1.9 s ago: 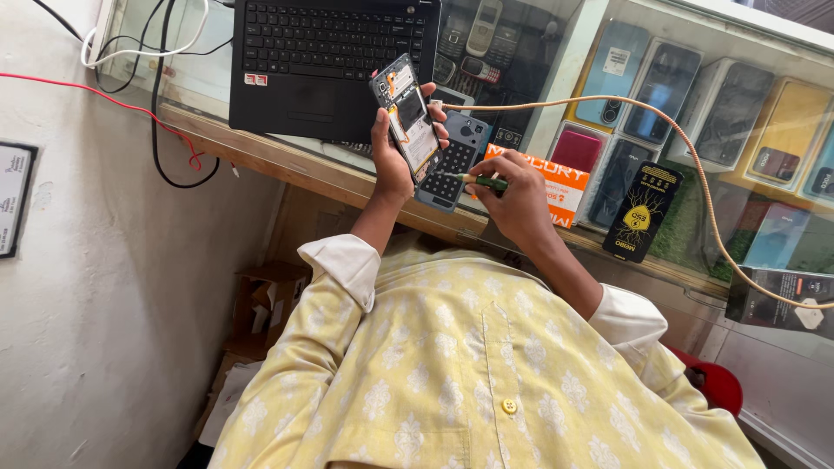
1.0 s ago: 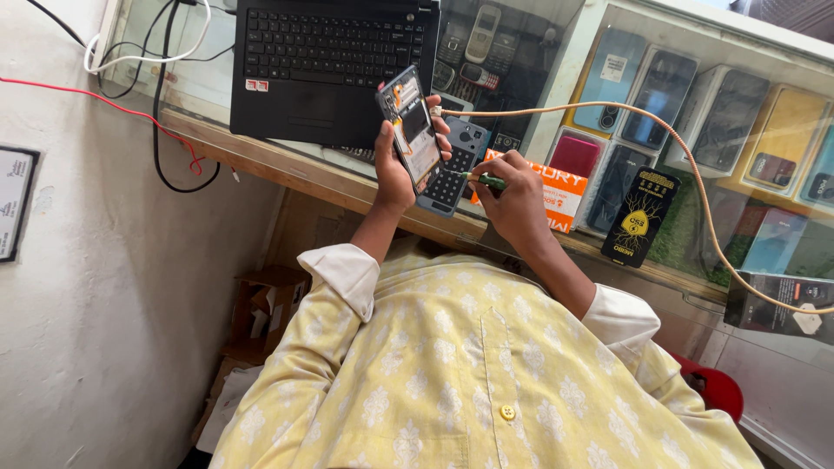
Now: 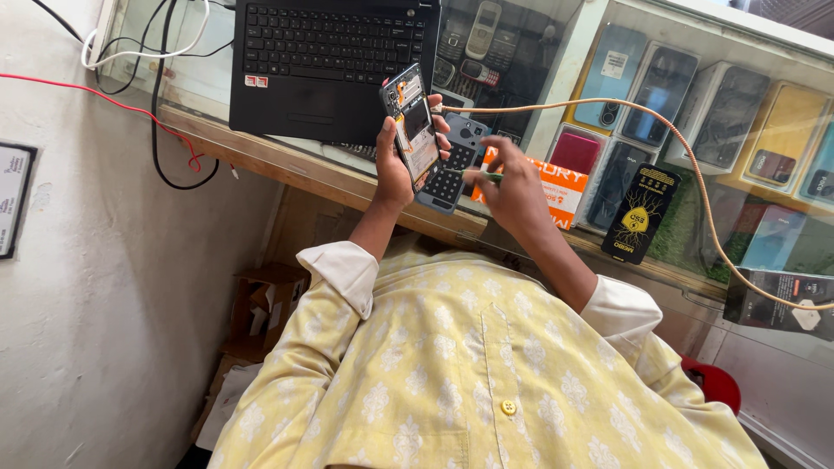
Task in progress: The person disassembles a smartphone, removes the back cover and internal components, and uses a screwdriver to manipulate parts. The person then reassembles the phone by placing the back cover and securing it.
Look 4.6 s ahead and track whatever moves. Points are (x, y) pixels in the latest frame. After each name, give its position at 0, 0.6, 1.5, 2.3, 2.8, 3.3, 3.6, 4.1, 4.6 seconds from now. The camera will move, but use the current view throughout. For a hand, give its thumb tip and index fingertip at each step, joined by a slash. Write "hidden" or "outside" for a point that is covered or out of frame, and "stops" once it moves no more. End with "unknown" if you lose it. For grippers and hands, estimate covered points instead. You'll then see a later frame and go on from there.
right hand: (470, 175)/(485, 143) (466, 178)/(470, 159) (470, 186)/(474, 172) (460, 189)/(467, 177) (453, 186)/(466, 171) (462, 174)/(467, 164) (463, 178)/(460, 164) (463, 184)/(467, 165) (457, 188)/(469, 161)

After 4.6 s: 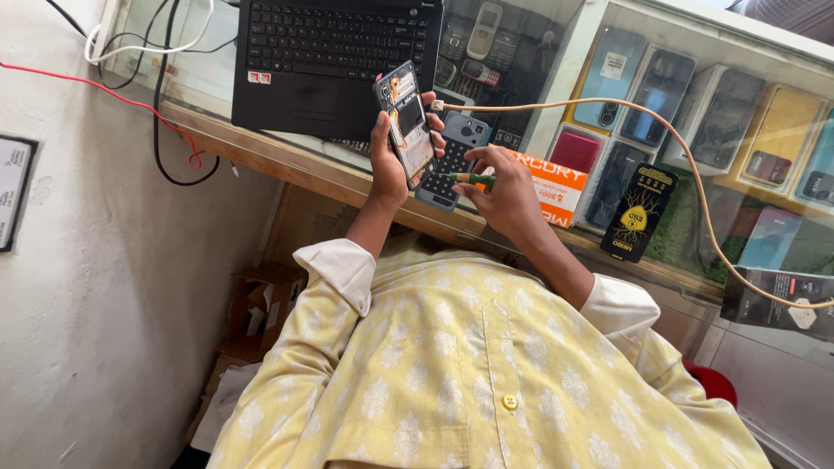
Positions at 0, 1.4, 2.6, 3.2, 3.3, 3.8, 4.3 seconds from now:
smartphone with exposed back: (407, 124) (429, 132) (424, 132) (422, 131) (422, 130) (432, 166) (447, 183)
green screwdriver: (473, 179) (546, 158) (484, 164) (474, 165) (495, 151) (505, 135) (481, 132)
left hand: (377, 111)/(429, 96) (420, 119)/(416, 118) (412, 128)/(405, 116) (411, 122)/(403, 110) (409, 122)/(403, 106) (441, 143)/(443, 147) (462, 163)/(457, 161)
right hand: (458, 186)/(470, 159) (542, 162)/(542, 151) (473, 171)/(479, 159) (473, 173)/(478, 162) (497, 155)/(502, 147) (503, 143)/(508, 129) (485, 141)/(480, 132)

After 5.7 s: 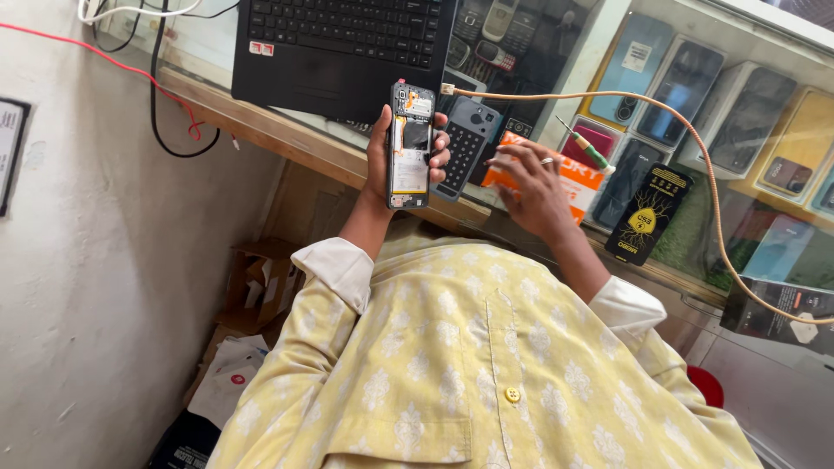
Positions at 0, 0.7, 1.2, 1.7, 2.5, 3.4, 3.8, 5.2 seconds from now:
smartphone with exposed back: (410, 146) (410, 147) (416, 149) (424, 148) (433, 161) (433, 167) (429, 174) (421, 165)
left hand: (381, 105)/(443, 119) (373, 110)/(450, 107) (383, 111)/(456, 111) (395, 104)/(465, 107) (420, 128)/(464, 123) (421, 131)/(457, 144) (420, 133)/(464, 143) (407, 119)/(453, 139)
right hand: (495, 187)/(491, 163) (476, 180)/(480, 176) (497, 136)/(499, 134) outside (464, 110)/(463, 104) (457, 139)/(466, 119) (461, 139)/(465, 127) (465, 143)/(468, 138)

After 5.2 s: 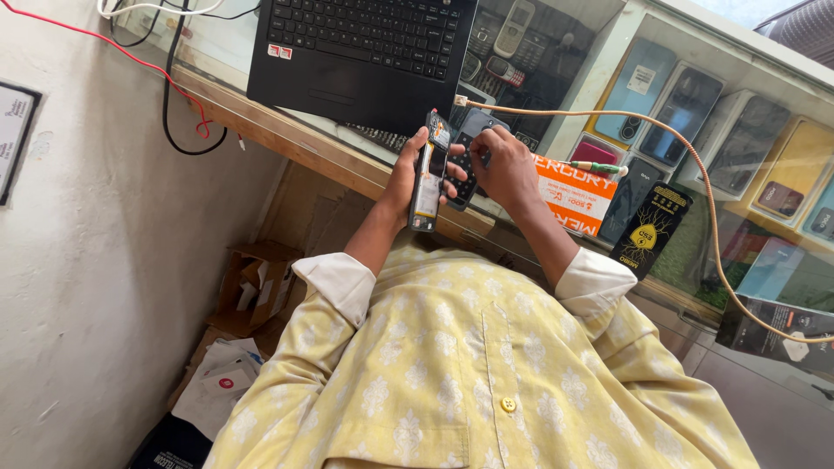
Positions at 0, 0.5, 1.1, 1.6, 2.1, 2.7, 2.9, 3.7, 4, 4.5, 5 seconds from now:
smartphone with exposed back: (429, 173) (466, 152) (545, 169) (506, 141) (483, 139) (477, 147) (477, 150) (484, 171) (481, 170) (483, 175) (484, 166)
left hand: (419, 128)/(461, 150) (455, 112)/(460, 125) (477, 121)/(502, 132) (497, 162)/(503, 132) (503, 153)/(492, 135) (501, 160)/(486, 143) (500, 164)/(484, 146) (503, 180)/(494, 162) (506, 188)/(491, 161) (508, 196)/(491, 171) (503, 195)/(487, 157)
right hand: (473, 153)/(476, 149) (499, 198)/(496, 175) (620, 154)/(584, 157) (550, 156)/(531, 155) (503, 200)/(499, 194) (498, 203)/(496, 202) (497, 206)/(495, 208) (510, 176)/(507, 165) (512, 165)/(510, 146) (523, 139)/(526, 119) (540, 128)/(534, 119)

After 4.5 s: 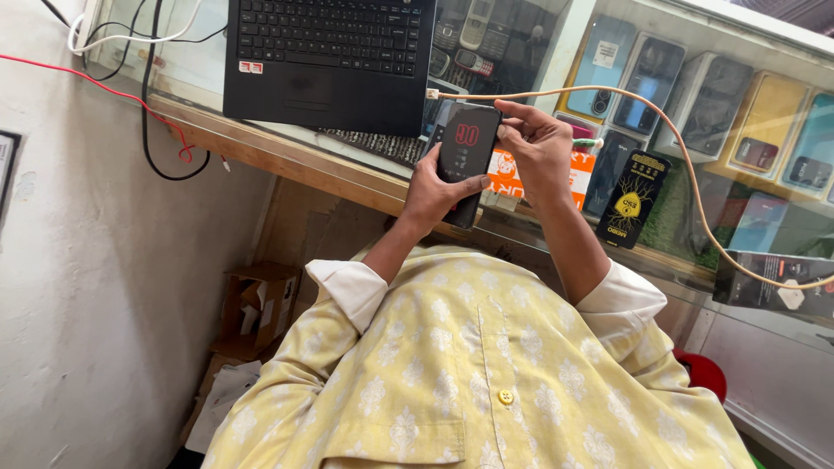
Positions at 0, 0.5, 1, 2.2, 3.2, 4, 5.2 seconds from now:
smartphone with exposed back: (464, 164) (464, 155) (464, 154) (473, 112) (450, 112) (455, 129) (464, 138)
left hand: (490, 180)/(471, 160) (485, 180)/(466, 147) (468, 190)/(457, 133) (398, 77)/(425, 92) (469, 83)/(432, 53) (468, 96)/(443, 69) (485, 144)/(438, 62)
right hand: (498, 124)/(498, 104) (513, 112)/(506, 104) (520, 129)/(503, 112) (543, 121)/(539, 108) (488, 152)/(484, 144) (482, 141)/(476, 134) (498, 127)/(494, 117)

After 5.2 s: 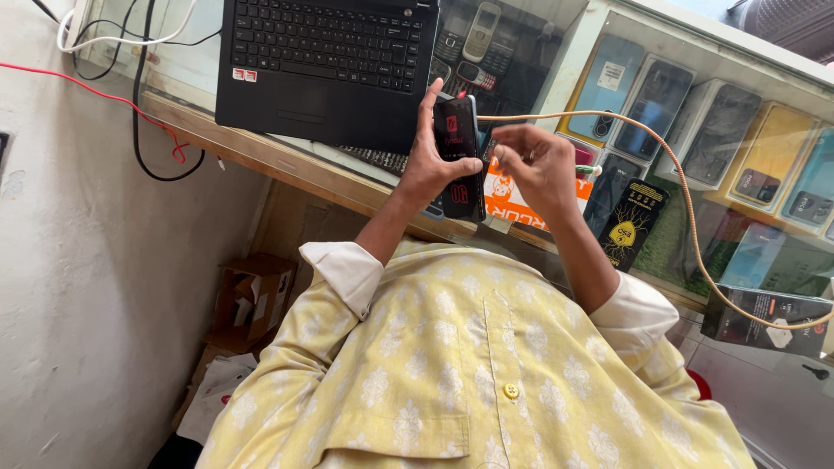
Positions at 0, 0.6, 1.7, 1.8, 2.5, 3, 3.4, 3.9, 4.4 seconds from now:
smartphone with exposed back: (460, 158) (469, 171) (470, 191) (471, 191) (471, 190) (465, 192) (460, 200) (468, 164) (473, 176)
left hand: (481, 166)/(437, 78) (493, 181)/(452, 90) (481, 221)/(493, 108) (482, 220)/(495, 105) (478, 219)/(500, 104) (471, 229)/(493, 108) (458, 233)/(487, 121) (484, 178)/(452, 73) (493, 188)/(455, 84)
right hand: (496, 148)/(492, 137) (490, 142)/(491, 108) (514, 162)/(498, 153) (515, 160)/(499, 153) (501, 130)/(496, 135) (490, 137)/(483, 139) (482, 145)/(475, 149) (508, 134)/(503, 106) (505, 145)/(502, 122)

